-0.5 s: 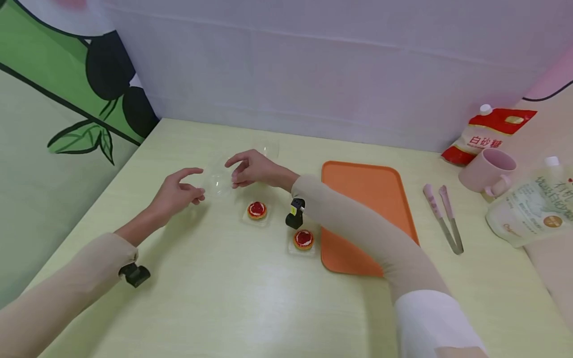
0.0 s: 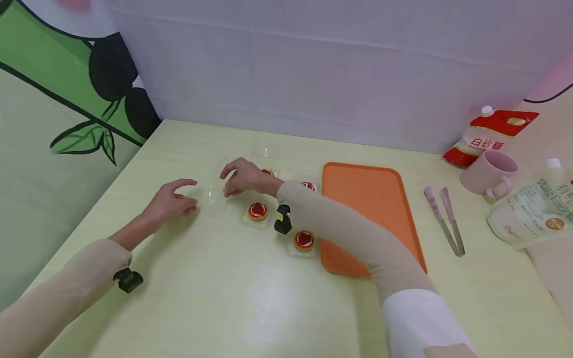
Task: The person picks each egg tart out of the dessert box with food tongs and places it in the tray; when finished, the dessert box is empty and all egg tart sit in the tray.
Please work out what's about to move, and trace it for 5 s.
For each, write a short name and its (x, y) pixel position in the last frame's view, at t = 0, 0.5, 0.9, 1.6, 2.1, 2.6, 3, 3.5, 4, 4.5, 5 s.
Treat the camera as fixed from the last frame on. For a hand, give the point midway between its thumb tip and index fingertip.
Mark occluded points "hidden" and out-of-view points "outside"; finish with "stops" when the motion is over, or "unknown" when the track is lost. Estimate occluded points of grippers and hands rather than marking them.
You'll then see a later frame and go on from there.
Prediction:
left hand: (191, 191) (190, 194) (189, 192) (184, 183) (227, 169) (287, 182) (297, 183) (303, 183) stops
right hand: (216, 185) (215, 188) (216, 188) (240, 164) (283, 152) (309, 163) (313, 171) (310, 184) (308, 187) stops

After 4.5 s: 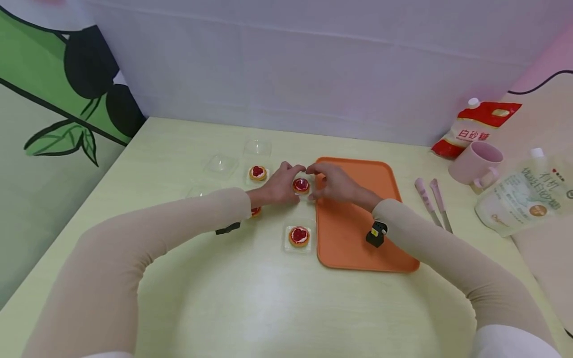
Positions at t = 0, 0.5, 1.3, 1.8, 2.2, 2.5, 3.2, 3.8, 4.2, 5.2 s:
clear plastic dome lid: (302, 184) (302, 185) (302, 184) (301, 183) (302, 181) (302, 182) (303, 182) (304, 182) (305, 179) (325, 174)
right hand: (300, 185) (297, 187) (296, 185) (297, 184) (297, 183) (297, 186) (299, 185) (299, 184) (297, 180) (314, 176)

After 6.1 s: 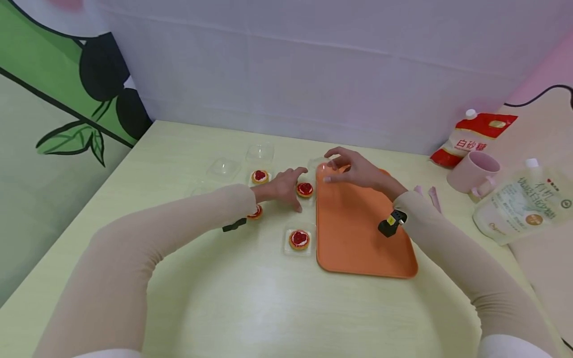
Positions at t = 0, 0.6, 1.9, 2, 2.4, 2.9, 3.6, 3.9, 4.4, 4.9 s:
clear plastic dome lid: (323, 167) (319, 156) (305, 149) (303, 148) (304, 138) (303, 147) (303, 156) stops
left hand: (297, 189) (301, 166) (288, 137) (286, 135) (283, 134) (285, 145) (283, 154) (283, 156) (282, 148) (277, 144)
right hand: (317, 168) (319, 151) (309, 139) (309, 137) (308, 132) (306, 141) (304, 152) (304, 153) (309, 151) (323, 147)

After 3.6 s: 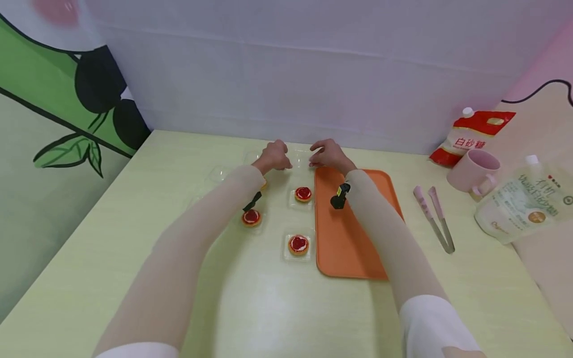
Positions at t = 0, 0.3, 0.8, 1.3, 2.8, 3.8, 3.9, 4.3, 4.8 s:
pink-tipped metal food tongs: (435, 219) (435, 219) (435, 219) (435, 219) (431, 215) (425, 200) (421, 196) (386, 172) (320, 162)
left hand: (280, 159) (280, 161) (278, 152) (272, 148) (249, 177) stops
right hand: (301, 156) (301, 157) (305, 155) (319, 150) (423, 213) (429, 212) (427, 208) (391, 183) (332, 171)

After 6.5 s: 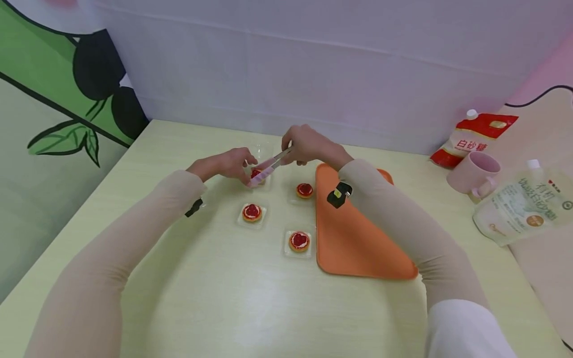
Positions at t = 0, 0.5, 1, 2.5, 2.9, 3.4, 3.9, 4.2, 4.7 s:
pink-tipped metal food tongs: (271, 165) (267, 158) (265, 159) (271, 156) (268, 155) (269, 156) (269, 155) (271, 150) (291, 141)
egg tart with red topping: (258, 175) (258, 175) (258, 175) (259, 177) (258, 177) (259, 176) (259, 176) (260, 171) (273, 163)
right hand: (274, 161) (256, 151) (248, 161) (253, 161) (253, 162) (254, 164) (254, 162) (256, 157) (274, 146)

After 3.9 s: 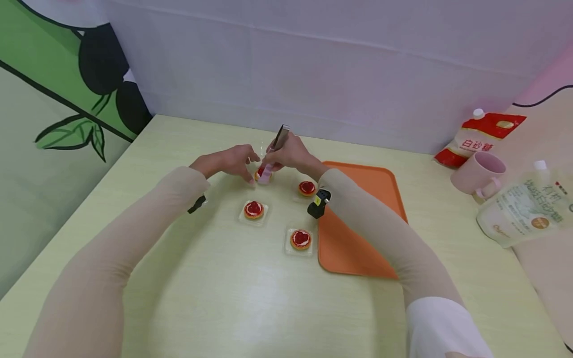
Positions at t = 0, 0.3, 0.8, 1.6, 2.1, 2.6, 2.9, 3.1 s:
pink-tipped metal food tongs: (273, 153) (275, 148) (295, 139) (349, 142) (370, 155) (368, 166) stops
egg tart with red topping: (262, 173) (263, 169) (277, 160) (321, 160) (345, 172) (346, 183) stops
right hand: (258, 160) (260, 155) (278, 144) (327, 144) (349, 157) (348, 167) stops

